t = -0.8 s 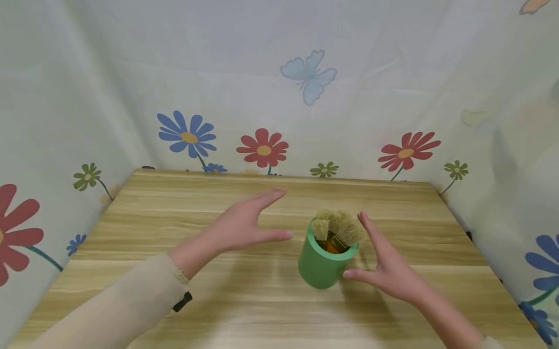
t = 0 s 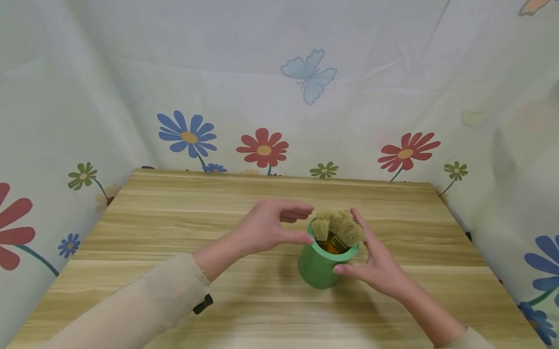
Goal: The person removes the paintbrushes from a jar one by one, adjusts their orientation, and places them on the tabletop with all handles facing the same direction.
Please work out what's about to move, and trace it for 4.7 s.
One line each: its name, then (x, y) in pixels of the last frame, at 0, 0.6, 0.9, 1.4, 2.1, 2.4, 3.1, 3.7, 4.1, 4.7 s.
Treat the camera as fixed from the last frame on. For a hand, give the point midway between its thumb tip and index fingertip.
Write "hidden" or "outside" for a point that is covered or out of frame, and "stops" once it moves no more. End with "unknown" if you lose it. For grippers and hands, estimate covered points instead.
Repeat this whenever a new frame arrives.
narrow paintbrush with orange handle: (321, 236) (324, 234) (327, 236) (333, 236) (330, 231) (328, 227) (321, 192) (271, 189) (239, 206) (213, 218)
left hand: (307, 224) (316, 226) (322, 225) (332, 225) (327, 205) (325, 194) (309, 150) (263, 152) (231, 167) (207, 181)

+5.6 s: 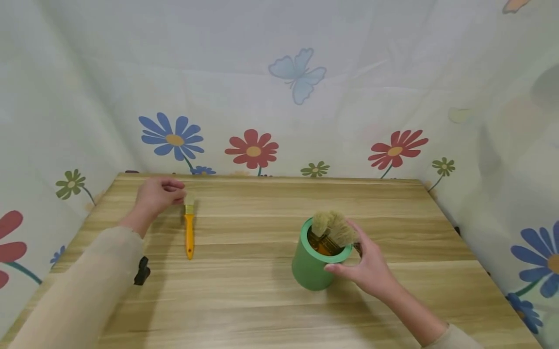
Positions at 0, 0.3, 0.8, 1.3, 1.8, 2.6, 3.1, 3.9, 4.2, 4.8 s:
left hand: (183, 191) (185, 194) (185, 195) (186, 195) (185, 194) (222, 181) (271, 193) (310, 217) stops

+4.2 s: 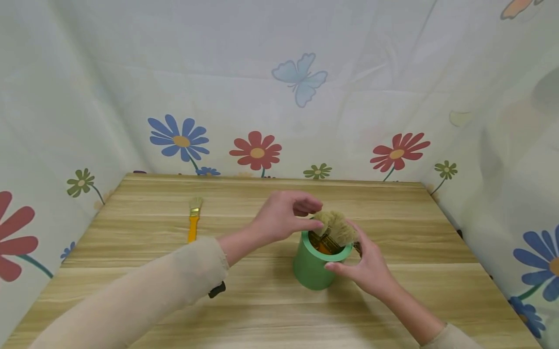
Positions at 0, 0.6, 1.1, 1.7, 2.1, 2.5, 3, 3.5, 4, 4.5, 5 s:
narrow paintbrush with orange handle: (320, 230) (319, 230) (317, 230) (318, 225) (317, 215) (312, 193) (278, 185) (245, 201) (225, 216) (219, 220) (218, 223)
left hand: (317, 216) (315, 215) (315, 208) (318, 193) (313, 176) (300, 150) (268, 143) (236, 162) (218, 177) (213, 182) (210, 188)

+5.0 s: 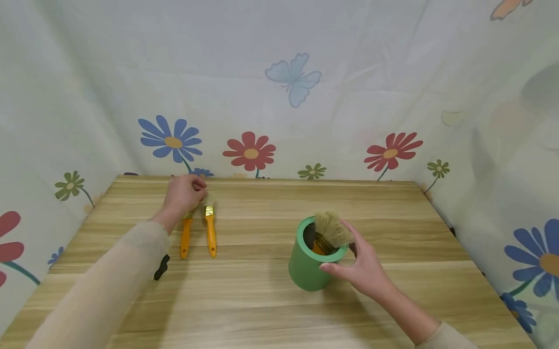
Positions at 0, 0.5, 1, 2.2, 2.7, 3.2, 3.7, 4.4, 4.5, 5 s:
left hand: (203, 189) (206, 190) (206, 190) (233, 178) (269, 190) (303, 208) (320, 223) (328, 229) (327, 230) (328, 235)

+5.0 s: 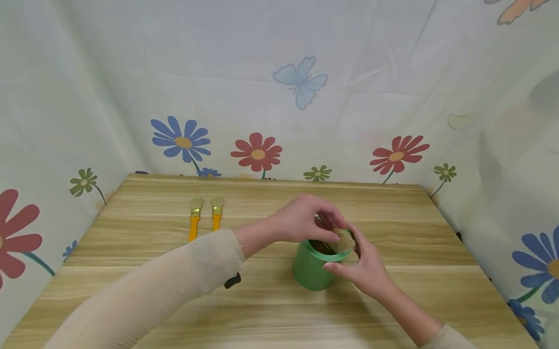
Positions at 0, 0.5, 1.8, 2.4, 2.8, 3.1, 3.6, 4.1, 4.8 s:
wide paintbrush with orange handle: (332, 242) (331, 239) (312, 186) (277, 178) (261, 195) (253, 206) (242, 215) (239, 218) (239, 222)
left hand: (334, 234) (333, 224) (300, 148) (266, 136) (255, 159) (248, 171) (238, 179) (234, 186) (234, 192)

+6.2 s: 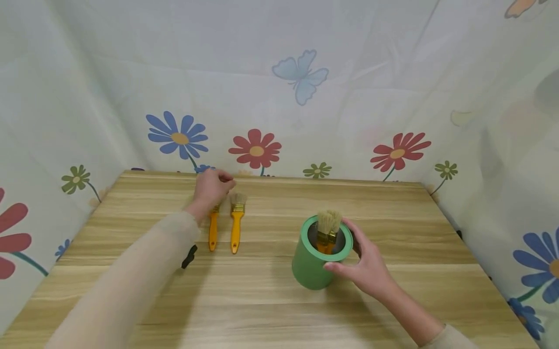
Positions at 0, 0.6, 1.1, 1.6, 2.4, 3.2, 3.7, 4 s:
left hand: (231, 181) (275, 185) (304, 202) (318, 216) (319, 223) (321, 217) (322, 222) (324, 224)

